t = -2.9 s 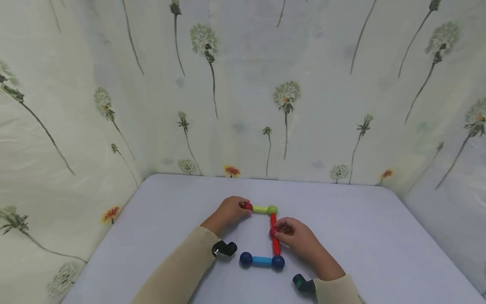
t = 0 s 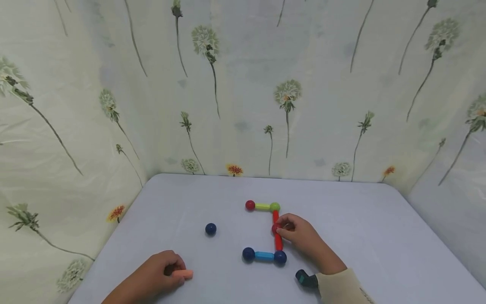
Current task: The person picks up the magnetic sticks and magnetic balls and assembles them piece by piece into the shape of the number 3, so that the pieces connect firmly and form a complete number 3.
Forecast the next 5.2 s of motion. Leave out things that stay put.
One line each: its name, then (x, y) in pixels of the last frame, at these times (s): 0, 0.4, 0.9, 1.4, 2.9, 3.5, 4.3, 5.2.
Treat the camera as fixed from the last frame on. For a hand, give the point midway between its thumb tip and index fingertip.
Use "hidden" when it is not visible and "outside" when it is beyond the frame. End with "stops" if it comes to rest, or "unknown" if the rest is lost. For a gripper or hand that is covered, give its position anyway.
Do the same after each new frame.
peach magnetic stick: (182, 274) (199, 261) (222, 251) (243, 232) (263, 228) stops
dark blue magnetic ball: (211, 229) (211, 229) (211, 229) (211, 229) (211, 229) (211, 229) (211, 229) (201, 238)
left hand: (198, 269) (213, 259) (235, 250) (256, 232) (271, 222) (263, 212) (227, 216) (215, 233)

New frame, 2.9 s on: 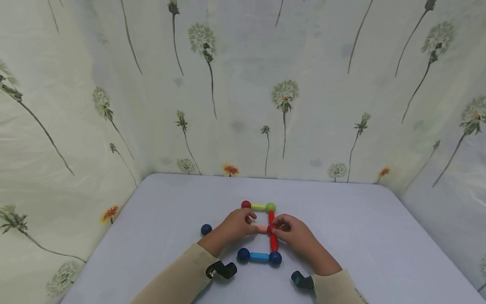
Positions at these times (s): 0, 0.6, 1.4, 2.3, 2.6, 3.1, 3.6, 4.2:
dark blue magnetic ball: (207, 230) (207, 230) (207, 230) (196, 240) (195, 241) (199, 235) (218, 232) (240, 231)
left hand: (267, 223) (260, 213) (223, 217) (211, 234) (210, 237) (214, 231) (233, 230) (254, 228)

